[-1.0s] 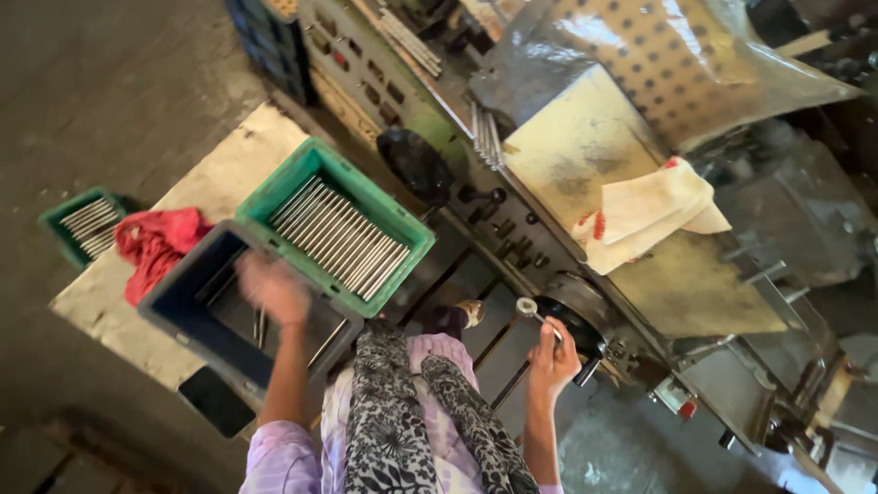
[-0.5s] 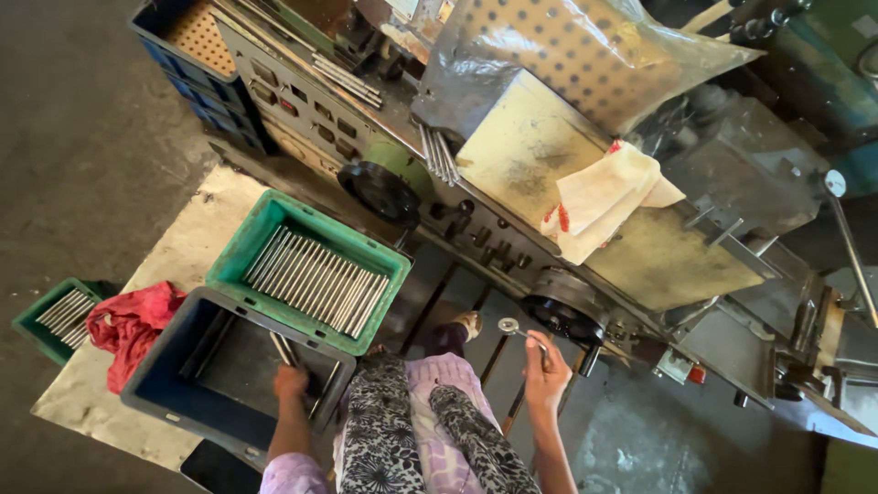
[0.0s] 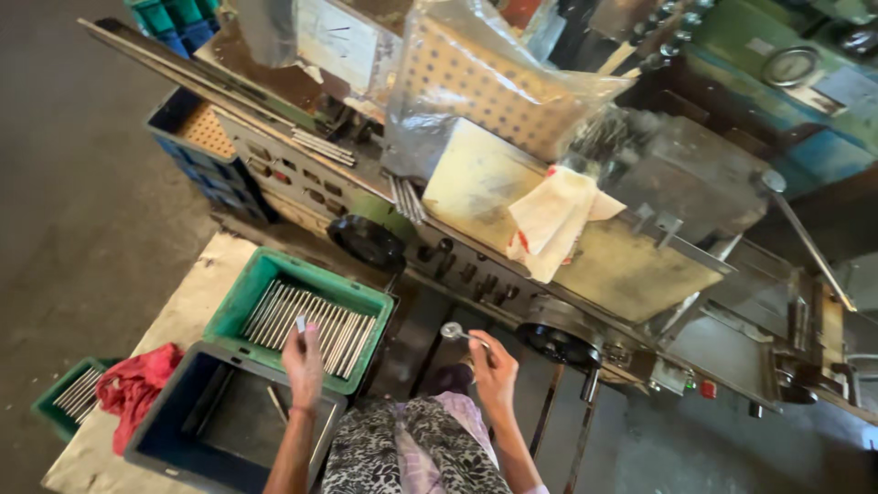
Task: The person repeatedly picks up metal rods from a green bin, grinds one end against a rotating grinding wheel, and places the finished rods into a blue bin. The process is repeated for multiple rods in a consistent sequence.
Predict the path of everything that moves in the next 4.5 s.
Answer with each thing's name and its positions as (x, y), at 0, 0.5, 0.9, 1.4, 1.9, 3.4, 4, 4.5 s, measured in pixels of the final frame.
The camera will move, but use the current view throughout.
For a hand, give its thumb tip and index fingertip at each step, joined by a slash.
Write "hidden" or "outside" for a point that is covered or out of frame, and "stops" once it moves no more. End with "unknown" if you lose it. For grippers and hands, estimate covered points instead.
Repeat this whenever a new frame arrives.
steel rod: (302, 331) (468, 301) (481, 332) (473, 312) (492, 318) (320, 337) (306, 340) (312, 336)
ring-shaped drive dog with pin: (460, 333) (480, 299) (486, 327) (483, 313) (502, 318) (316, 381) stops
left hand: (319, 330)/(319, 337) (475, 303)/(475, 285) (487, 344)/(485, 320) (502, 314)/(492, 312) (519, 323)/(508, 317) (341, 321)/(328, 328) (319, 323)/(302, 330) (326, 323)/(302, 329)
right hand: (475, 344)/(475, 335) (502, 316)/(498, 306) (509, 318)/(495, 337) (505, 327)/(509, 319) (520, 340)/(514, 332) (499, 429)/(506, 447) (492, 437)/(503, 450) (502, 434)/(512, 444)

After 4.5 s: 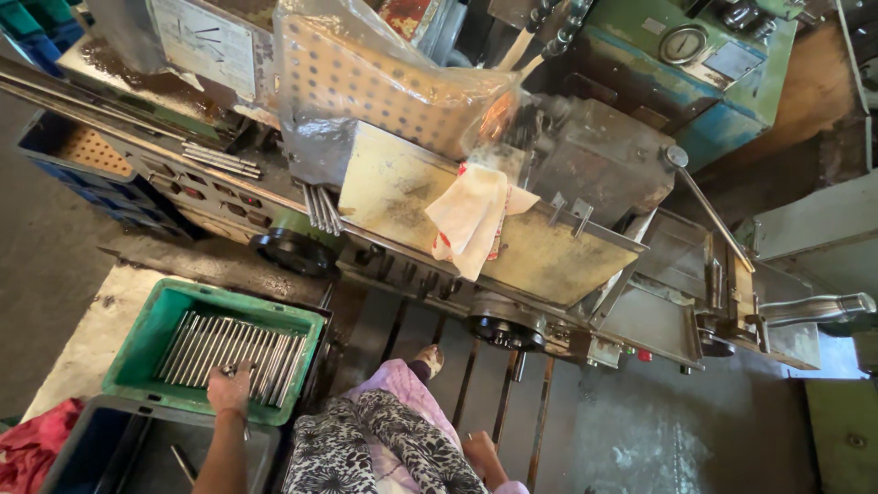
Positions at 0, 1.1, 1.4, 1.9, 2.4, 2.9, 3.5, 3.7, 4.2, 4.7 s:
steel rod: (233, 369) (541, 100) (513, 86) (502, 95) (502, 95) (497, 99) (509, 101) (523, 90) (516, 94) (501, 94)
ring-shaped drive dog with pin: (243, 416) (526, 138) (530, 121) (516, 130) (515, 132) (510, 133) (513, 125) (505, 66) (489, 76) (478, 80)
steel rod: hidden hidden hidden hidden hidden (513, 94) (503, 101) (519, 102) (509, 103) (491, 98)
ring-shaped drive dog with pin: hidden hidden (497, 63) (497, 63) (497, 63) (497, 63) (500, 73) (519, 55) (502, 68) (484, 71)
metal tailstock lever: (713, 217) (739, 188) (734, 182) (730, 178) (732, 173) (734, 170) (732, 166) (734, 163) (733, 159) (735, 154)
left hand: (250, 352)/(226, 360) (548, 107)/(542, 109) (520, 81)/(514, 82) (508, 87)/(503, 88) (509, 86)/(505, 88) (504, 87)/(502, 90) (512, 89)/(505, 84) (526, 78)/(514, 70) (518, 84)/(501, 75) (498, 88)/(478, 80)
right hand: (445, 437)/(456, 446) (764, 226)/(771, 245) (752, 219)/(754, 239) (755, 219)/(748, 241) stops

